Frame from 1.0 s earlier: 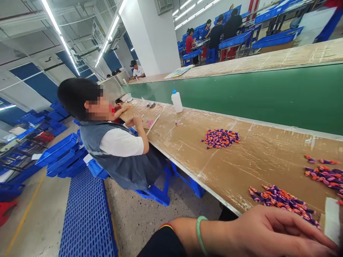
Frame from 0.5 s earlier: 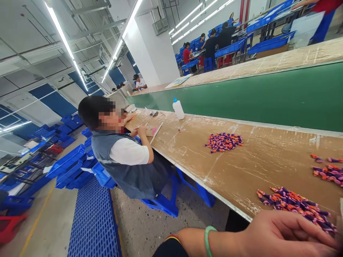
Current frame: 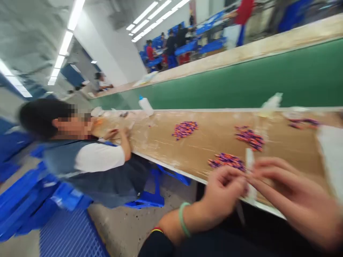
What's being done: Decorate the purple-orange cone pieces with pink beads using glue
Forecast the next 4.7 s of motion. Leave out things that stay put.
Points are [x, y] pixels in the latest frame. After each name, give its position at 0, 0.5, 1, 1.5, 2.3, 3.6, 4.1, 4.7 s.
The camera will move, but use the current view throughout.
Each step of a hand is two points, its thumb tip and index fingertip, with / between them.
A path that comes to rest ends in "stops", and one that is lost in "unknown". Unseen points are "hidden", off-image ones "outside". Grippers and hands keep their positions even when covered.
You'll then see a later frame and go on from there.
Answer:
purple-orange cone piece: hidden [275, 186] [301, 191] [286, 192] [262, 186] [310, 200] [320, 203] [320, 206]
left hand: [251, 178]/[242, 182] [298, 179]/[272, 178] [315, 180]/[293, 185] [313, 190]/[318, 198] [282, 194]/[264, 187] [324, 207]/[312, 201] [327, 211]/[330, 206] [341, 218]/[314, 206]
right hand: [244, 179]/[247, 180] [291, 176]/[286, 181] [331, 186]/[321, 183] [338, 193]/outside [298, 186]/[313, 193] [322, 202]/[327, 210] [337, 209]/[342, 217] [339, 215]/outside

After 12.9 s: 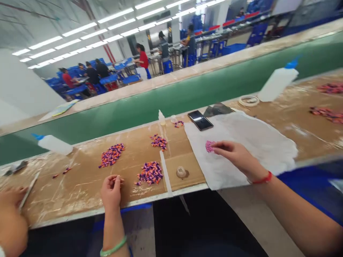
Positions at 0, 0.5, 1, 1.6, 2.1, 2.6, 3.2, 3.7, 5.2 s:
left hand: [120, 175]/[117, 177] [113, 177]/[108, 181] [183, 178]/[184, 179] [183, 181]/[183, 185] [183, 183]/[185, 187] [176, 180]/[175, 184] [177, 183]/[177, 183] [178, 182]/[177, 183] [180, 195]/[175, 195]
right hand: [210, 149]/[210, 147] [204, 154]/[204, 152] [185, 180]/[185, 180] [187, 181]/[183, 181] [187, 183]/[189, 188] [186, 176]/[189, 180] [189, 168]/[191, 169] [183, 167]/[189, 169] [179, 190]/[185, 198]

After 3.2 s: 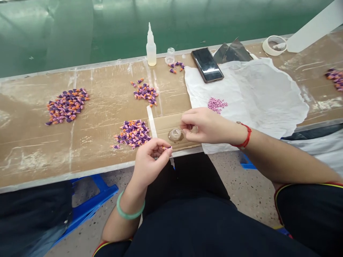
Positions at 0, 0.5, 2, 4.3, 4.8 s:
purple-orange cone piece: [167, 148] [167, 146] [182, 172] hidden hidden
left hand: [171, 150]/[170, 150] [171, 148]/[169, 149] [190, 179]/[177, 175] [88, 108]/[89, 108] [133, 98]/[136, 95]
right hand: [187, 132]/[190, 133] [178, 131]/[186, 133] [185, 170]/[196, 182] unknown

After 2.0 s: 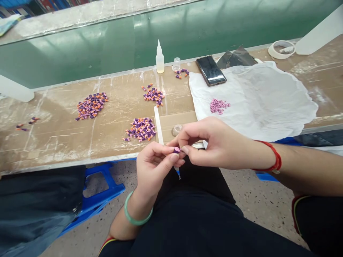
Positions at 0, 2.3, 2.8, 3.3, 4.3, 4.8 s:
left hand: [182, 154]/[173, 154] [107, 107]/[108, 107] [143, 100]/[146, 97] [140, 103]/[145, 100] [160, 132]/[164, 132] [160, 136]/[164, 136]

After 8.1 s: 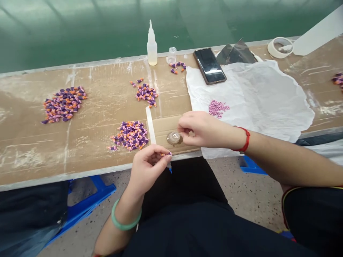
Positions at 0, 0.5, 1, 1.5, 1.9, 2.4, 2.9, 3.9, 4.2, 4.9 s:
purple-orange cone piece: [168, 154] [165, 150] [172, 149] [176, 155] [176, 155] [177, 153] [127, 125] hidden hidden hidden
purple-orange cone piece: hidden hidden hidden hidden hidden hidden hidden [151, 101] [166, 126] [189, 152]
left hand: [174, 155]/[170, 157] [168, 153]/[167, 152] [174, 155]/[168, 151] [177, 161]/[174, 156] [180, 161]/[176, 157] [181, 159]/[174, 157] [133, 126]/[134, 125] [152, 104]/[150, 102] [168, 123]/[163, 127] [189, 146]/[190, 155]
right hand: [183, 134]/[189, 135] [179, 134]/[186, 134] [176, 146]/[182, 149] [180, 154]/[189, 159] [181, 154]/[193, 163] [181, 153]/[192, 163] [214, 116]/[210, 122] [237, 117]/[234, 120] [220, 116]/[217, 119] [218, 117]/[218, 121]

